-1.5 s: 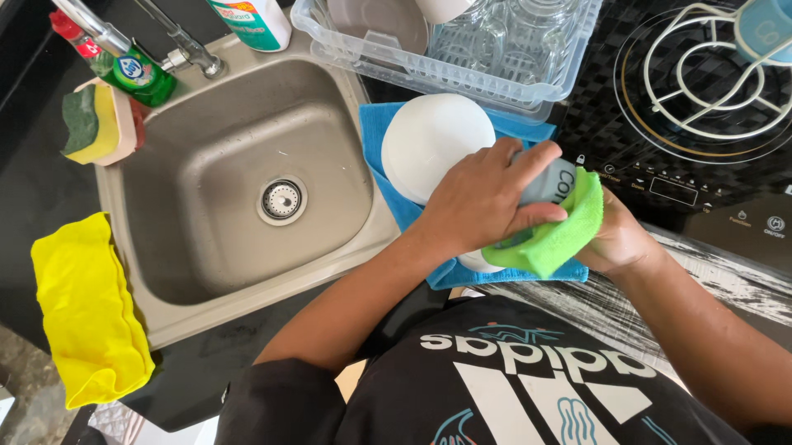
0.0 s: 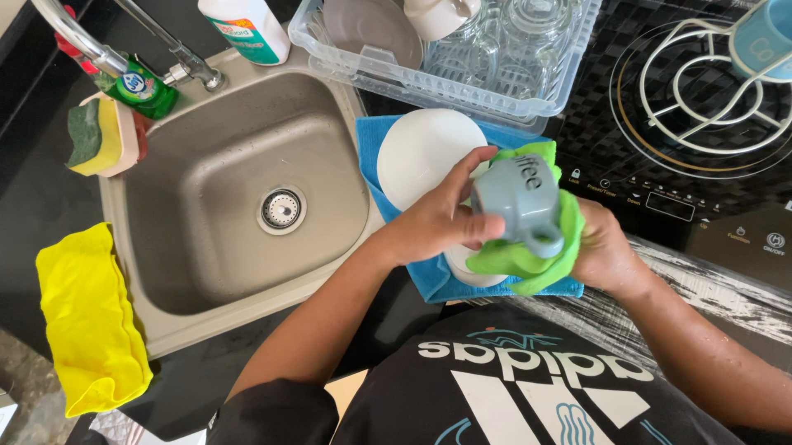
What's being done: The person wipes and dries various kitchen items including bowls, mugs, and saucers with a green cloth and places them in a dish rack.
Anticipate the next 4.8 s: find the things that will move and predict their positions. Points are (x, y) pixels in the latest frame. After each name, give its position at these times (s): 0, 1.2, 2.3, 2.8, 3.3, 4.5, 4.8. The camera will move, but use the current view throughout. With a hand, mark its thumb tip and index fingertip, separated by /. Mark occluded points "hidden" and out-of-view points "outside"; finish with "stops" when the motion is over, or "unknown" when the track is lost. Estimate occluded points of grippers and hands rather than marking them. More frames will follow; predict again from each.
green cloth: (538, 257) (540, 220) stops
light blue Coffee mug with black lettering: (517, 201) (514, 214) hidden hidden outside outside outside
left hand: (505, 231)/(492, 149) (516, 252)/(485, 184) (447, 57)/outside (561, 61)/(561, 5) outside outside outside/(479, 11)
right hand: (532, 251)/(528, 233) (576, 242)/(561, 196) unknown

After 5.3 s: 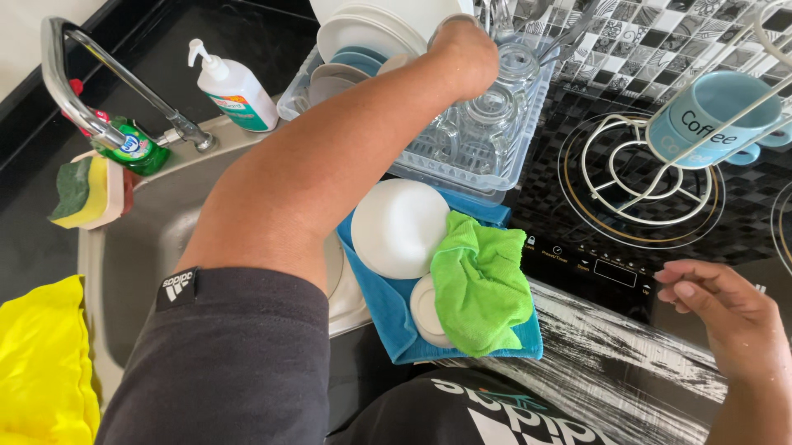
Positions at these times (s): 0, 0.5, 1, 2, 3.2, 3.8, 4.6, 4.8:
green cloth: (480, 283) (480, 283) (484, 273) (480, 299) (451, 304) (487, 307) (537, 318) (507, 338)
dark brown Coffee mug: (458, 30) (451, 97) (442, 196) (489, 260) (452, 267) (505, 241) (515, 260) (496, 279)
right hand: (680, 286)/(669, 267) (516, 283)/(514, 244) (508, 273)/(492, 261) (499, 235)/(481, 204) (504, 268)/(492, 289) (489, 301)/(476, 300) (493, 319)/(492, 289) (494, 340)/(495, 303)

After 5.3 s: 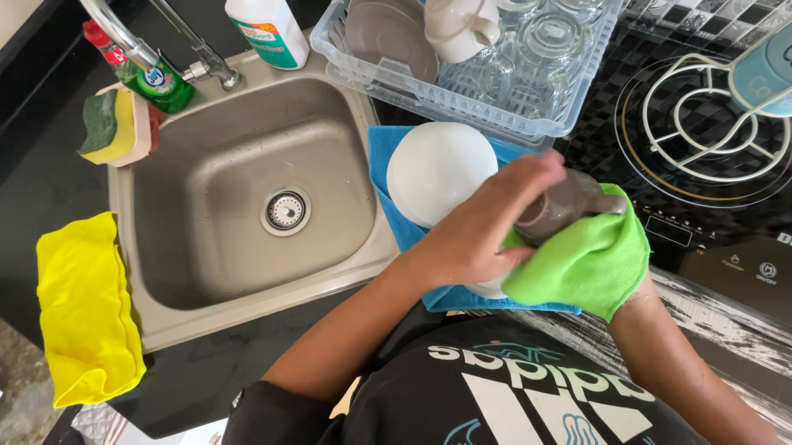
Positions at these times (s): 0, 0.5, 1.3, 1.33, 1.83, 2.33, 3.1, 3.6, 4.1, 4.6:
green cloth: (584, 260) (618, 264) (581, 262) (580, 252) (576, 250) (557, 217) (570, 234) stops
dark brown Coffee mug: (559, 205) (548, 214) (541, 212) (542, 208) (527, 200) (482, 176) outside outside outside outside
left hand: (537, 234)/(550, 170) (536, 244)/(534, 166) (536, 257)/(538, 155) (536, 256)/(545, 158) (528, 253)/(516, 151) (476, 221)/(467, 136) (601, 224)/(574, 94) (524, 179)/(487, 98) outside outside
right hand: (523, 266)/(526, 228) (543, 259)/(541, 227) (536, 247)/(527, 223) (533, 245)/(523, 220) (546, 242)/(530, 222) (556, 223)/(533, 206) outside unknown

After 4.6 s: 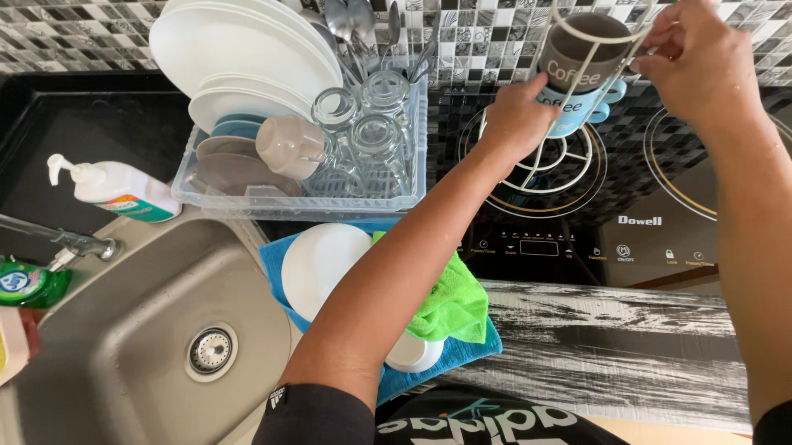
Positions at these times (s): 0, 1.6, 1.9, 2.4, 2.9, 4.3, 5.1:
green cloth: (453, 300) (445, 258) (441, 231) (391, 261) (456, 310) (399, 292) (392, 336)
dark brown Coffee mug: (584, 56) (528, 98) stops
beige Coffee mug: (291, 146) (279, 145) (394, 245) (390, 257) (435, 271) (381, 300) (404, 281)
left hand: (557, 110)/(557, 76) (239, 142)/(220, 167) (358, 249)/(350, 256) (377, 270)/(374, 272) (378, 265)/(377, 254) (336, 251)/(370, 281) (362, 267)/(388, 257)
right hand: (640, 64)/(659, 38) (470, 255)/(469, 227) (440, 272)/(449, 230) (410, 264)/(405, 223) (453, 239)/(430, 228) (415, 297)/(402, 309) (408, 307)/(397, 303)

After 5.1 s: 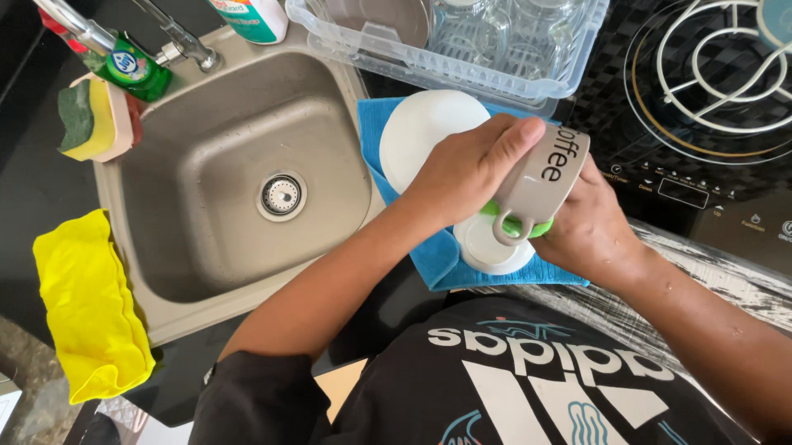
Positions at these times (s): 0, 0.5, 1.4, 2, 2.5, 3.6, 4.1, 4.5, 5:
green cloth: (520, 225) (540, 248) (545, 262) (558, 259) (565, 191) (544, 202) (544, 202) (544, 202) (524, 204)
beige Coffee mug: (542, 173) (544, 166) (533, 193) (514, 213) (486, 181) hidden hidden outside hidden
left hand: (541, 126)/(540, 138) (541, 205)/(538, 119) (506, 214)/(544, 206) (508, 257)/(517, 166) (478, 221)/(483, 166) (576, 163)/(534, 52) (549, 194)/(560, 137) (535, 213)/(548, 179) (448, 110)/(436, 50)
right hand: (531, 205)/(523, 196) (537, 231)/(529, 193) (561, 226)/(521, 186) (546, 275)/(522, 250) (570, 163)/(560, 157) unknown

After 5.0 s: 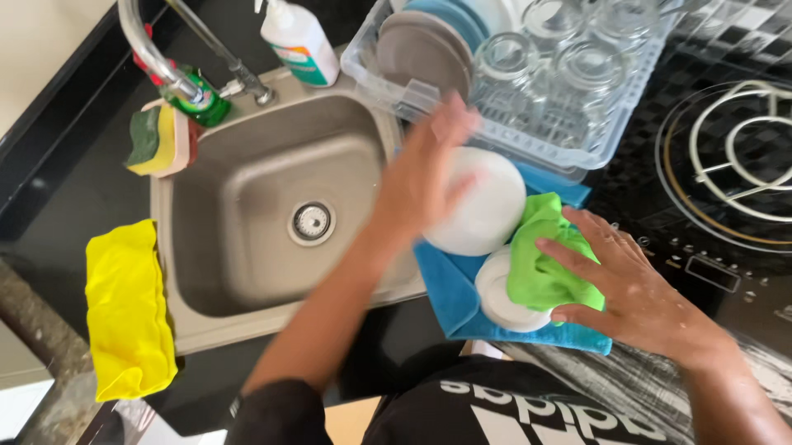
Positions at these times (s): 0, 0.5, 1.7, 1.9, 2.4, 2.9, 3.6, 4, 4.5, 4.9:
green cloth: (544, 257) (534, 250) (501, 160) (530, 212) (547, 206) (618, 204) (610, 280) (693, 265) (633, 220) (619, 244)
dark brown saucer: (421, 62) (436, 62) (540, 181) (494, 200) (492, 216) (541, 187) (581, 210) (570, 226) (613, 252) (651, 226)
left hand: (481, 169)/(476, 118) (416, 37)/(421, 21) (459, 144)/(479, 155) (444, 154)/(469, 148) (469, 181)/(478, 169) (511, 163)/(505, 135) (538, 166)/(542, 153) (538, 176)/(547, 172) (585, 182)/(599, 190) (608, 174)/(616, 181)
right hand: (557, 312)/(539, 241) (528, 298)/(526, 222) (483, 232)/(478, 189) (579, 231)/(532, 234) (590, 238)/(563, 237) (578, 217)/(580, 175) (610, 241)/(596, 203) (693, 308)/(704, 249) (640, 266)/(638, 230) (637, 271)/(617, 238)

